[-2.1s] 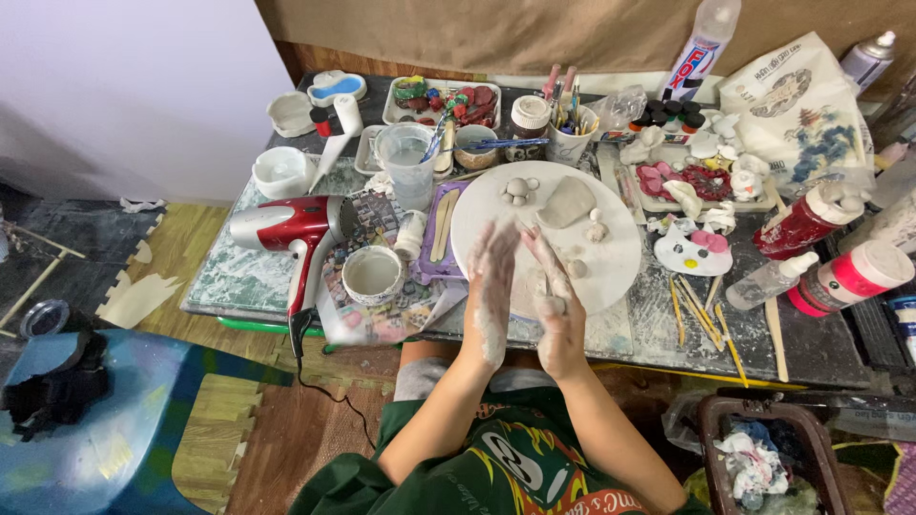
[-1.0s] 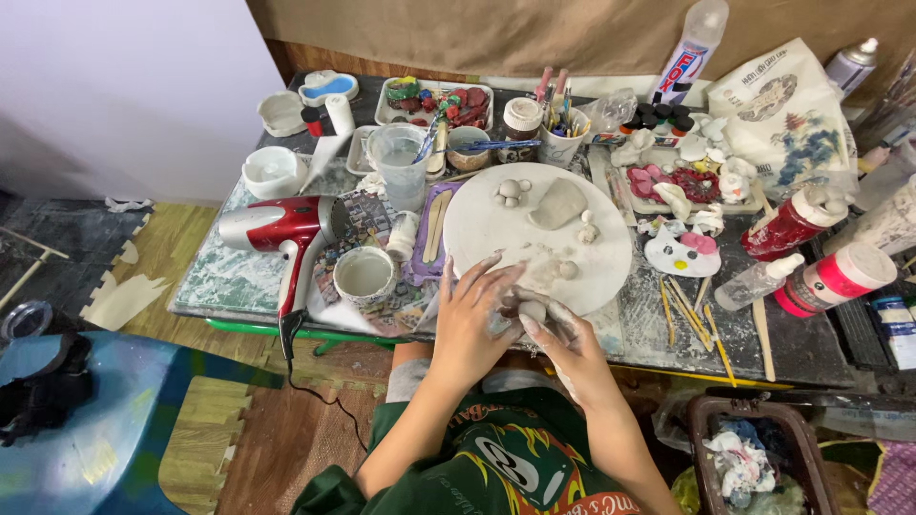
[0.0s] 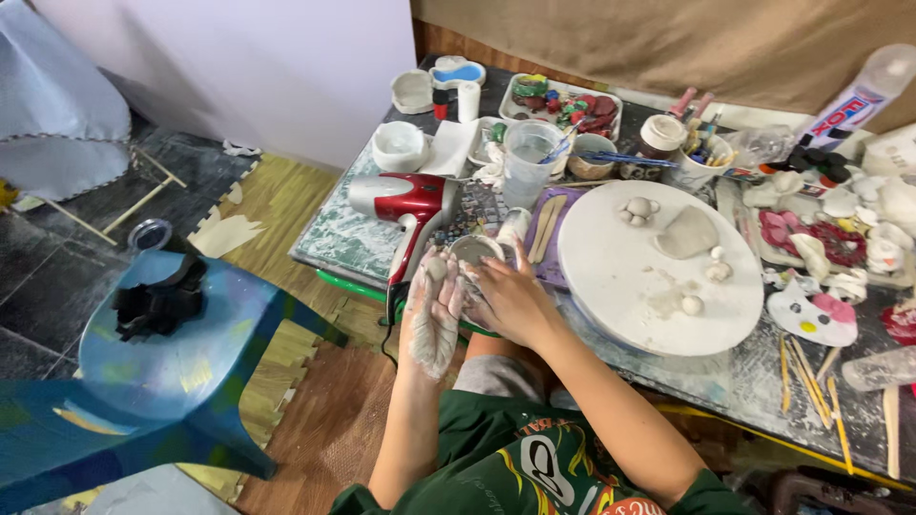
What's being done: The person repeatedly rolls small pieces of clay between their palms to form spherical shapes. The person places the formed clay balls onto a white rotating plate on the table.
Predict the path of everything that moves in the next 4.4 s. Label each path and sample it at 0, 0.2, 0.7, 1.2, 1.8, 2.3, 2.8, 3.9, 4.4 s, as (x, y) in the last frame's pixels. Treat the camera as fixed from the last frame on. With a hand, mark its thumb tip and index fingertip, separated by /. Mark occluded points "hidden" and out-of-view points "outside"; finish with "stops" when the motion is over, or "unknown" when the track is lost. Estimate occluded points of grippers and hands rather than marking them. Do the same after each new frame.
gray clay ball: (435, 267) (449, 269) (475, 271) (501, 274) (455, 268) (521, 280) (572, 293) (648, 333) hidden
left hand: (423, 274)/(433, 250) (433, 274)/(451, 256) (488, 280)/(519, 273) (478, 278)/(502, 272) (446, 271)/(447, 245) (506, 286)/(520, 264) (554, 298)/(570, 284) (647, 349)/(646, 316) (685, 370)/(696, 340)
right hand: (475, 296)/(468, 263) (502, 296)/(494, 255) (531, 347)/(524, 294) (519, 335)/(517, 286) (498, 307)/(493, 250) (530, 354)/(533, 299) (576, 359)/(588, 305) (708, 342)/(698, 297) (719, 323)/(683, 284)

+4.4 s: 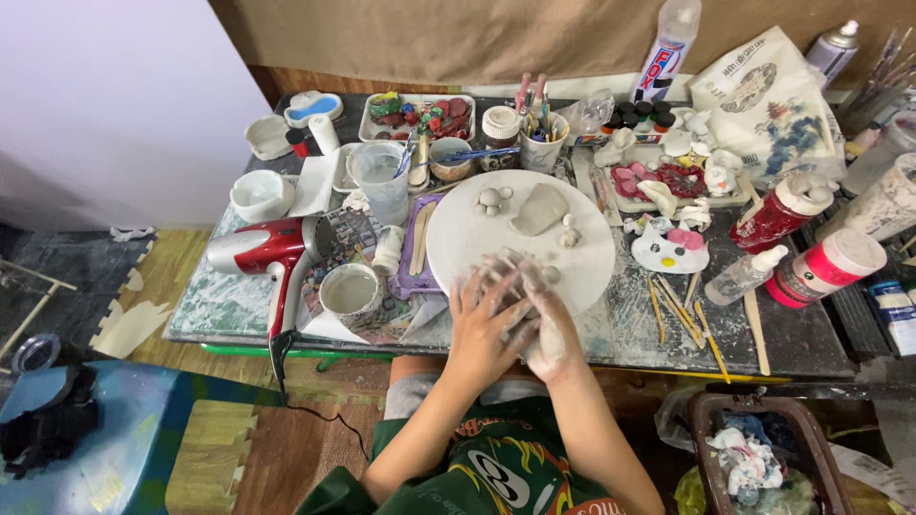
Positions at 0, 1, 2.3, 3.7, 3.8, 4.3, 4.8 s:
left hand: (530, 332)/(530, 302) (489, 254)/(498, 218) (469, 241)/(501, 222) (435, 239)/(495, 217) (431, 240)/(489, 212) (478, 253)/(491, 218) (479, 259)/(505, 245)
right hand: (531, 282)/(506, 256) (478, 282)/(478, 220) (473, 276)/(468, 216) (478, 269)/(484, 217) (473, 284)/(479, 228) (469, 294)/(472, 224) (491, 256)/(488, 197)

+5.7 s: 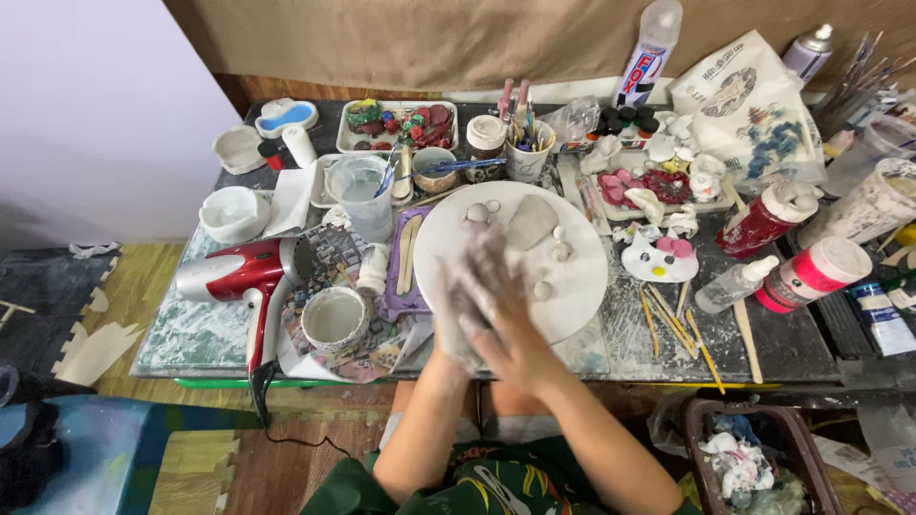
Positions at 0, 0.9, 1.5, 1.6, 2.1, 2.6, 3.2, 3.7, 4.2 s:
left hand: (447, 275)/(480, 244) (435, 284)/(472, 253) (461, 282)/(479, 255) (443, 278)/(465, 242) (453, 288)/(491, 263) (430, 280)/(486, 245) (461, 299)/(488, 265) (451, 302)/(459, 251) (454, 296)/(488, 266)
right hand: (477, 319)/(473, 263) (448, 361)/(440, 290) (485, 340)/(473, 270) (481, 340)/(469, 269) (484, 350)/(468, 276) (489, 310)/(492, 255) (488, 350)/(492, 276) (469, 390)/(455, 312) (484, 327)/(484, 247)

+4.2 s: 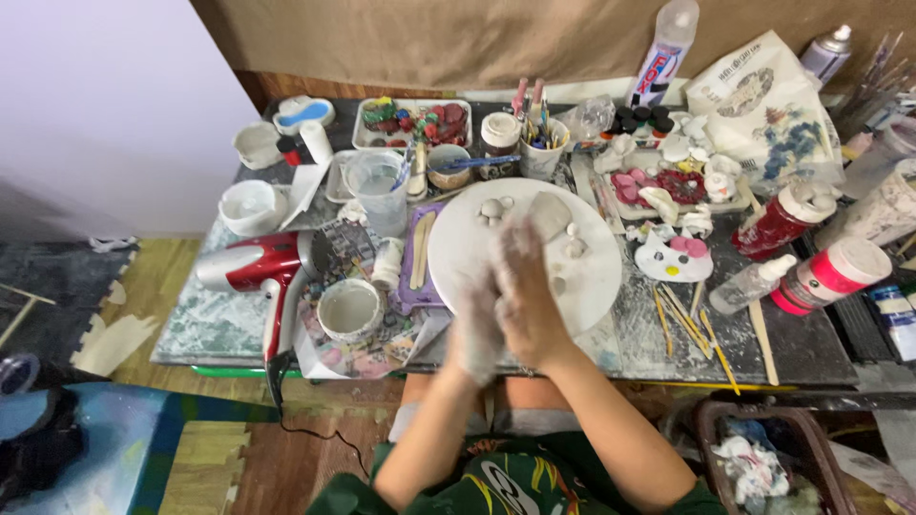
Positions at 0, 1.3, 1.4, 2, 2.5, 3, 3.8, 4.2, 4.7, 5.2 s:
left hand: (465, 284)/(499, 257) (472, 288)/(498, 249) (493, 290)/(501, 250) (456, 286)/(483, 254) (481, 286)/(500, 254) (418, 270)/(481, 222) (468, 261)/(485, 227) (477, 281)/(507, 247) (481, 296)/(523, 260) (437, 278)/(496, 229)
right hand: (495, 311)/(497, 234) (509, 302)/(514, 243) (521, 333)/(518, 257) (496, 321)/(493, 248) (499, 365)/(496, 268) (473, 329)/(477, 269) (513, 288)/(525, 244) (526, 306)/(536, 245) (545, 307)/(557, 247) (518, 314)/(533, 260)

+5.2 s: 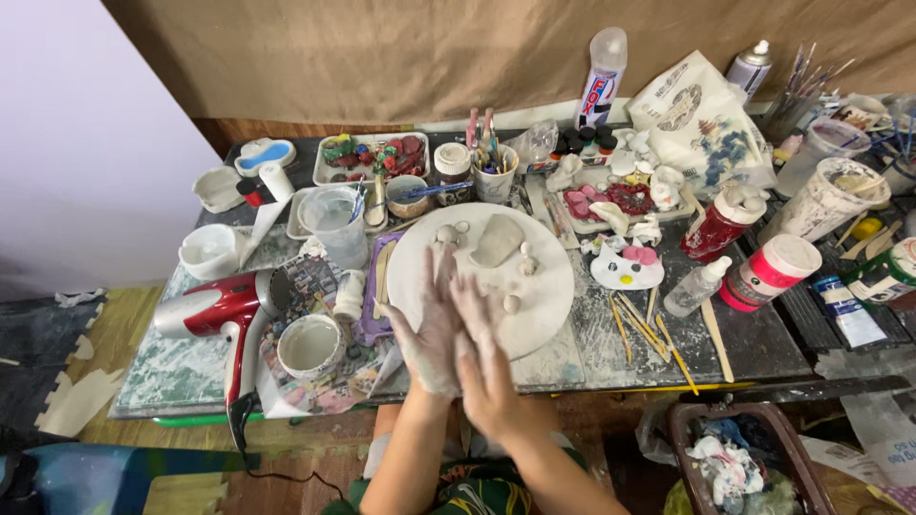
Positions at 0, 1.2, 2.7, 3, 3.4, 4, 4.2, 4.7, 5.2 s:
left hand: (388, 309)/(446, 255) (423, 313)/(470, 288) (391, 315)/(450, 269) (370, 314)/(424, 254) (371, 341)/(421, 274) (390, 323)/(433, 269) (410, 318)/(447, 271) (394, 320)/(446, 272) (382, 332)/(440, 270)
right hand: (469, 336)/(479, 282) (498, 317)/(490, 254) (464, 339)/(468, 278) (451, 348)/(458, 292) (449, 328)/(450, 282) (426, 382)/(406, 300) (414, 428)/(402, 329) (446, 325)/(452, 269) (448, 347)/(453, 289)

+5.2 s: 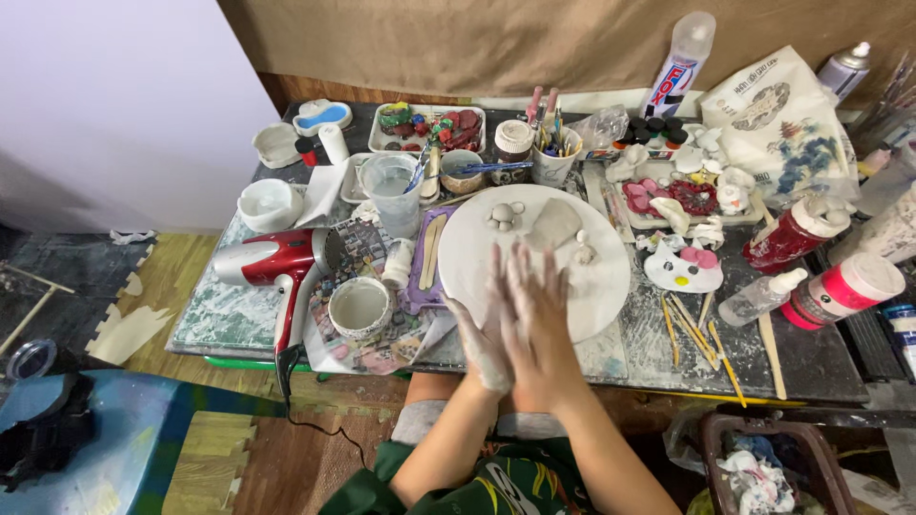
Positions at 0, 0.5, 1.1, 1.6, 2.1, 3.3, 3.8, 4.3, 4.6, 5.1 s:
gray clay ball: hidden hidden hidden (502, 329) hidden (520, 305) (515, 310) (510, 302) (504, 305) (513, 324)
gray clay ball: (564, 289) (564, 289) hidden hidden hidden (547, 307) (539, 311) (538, 308) (530, 308) (520, 308)
left hand: (437, 297)/(498, 243) (445, 291)/(480, 239) (476, 297)/(500, 259) (462, 274)/(483, 248) (528, 268)/(525, 237) (518, 321)/(513, 270) (507, 314)/(503, 278) (510, 327)/(500, 288) (510, 318)/(499, 290) (516, 339)/(506, 307)
right hand: (503, 320)/(513, 262) (529, 325)/(518, 266) (487, 350)/(479, 277) (604, 299)/(610, 256) (639, 297)/(655, 271) (546, 325)/(562, 286) (545, 329)/(557, 293) (542, 328)/(550, 297) (538, 333)/(548, 300) (524, 339)/(531, 309)

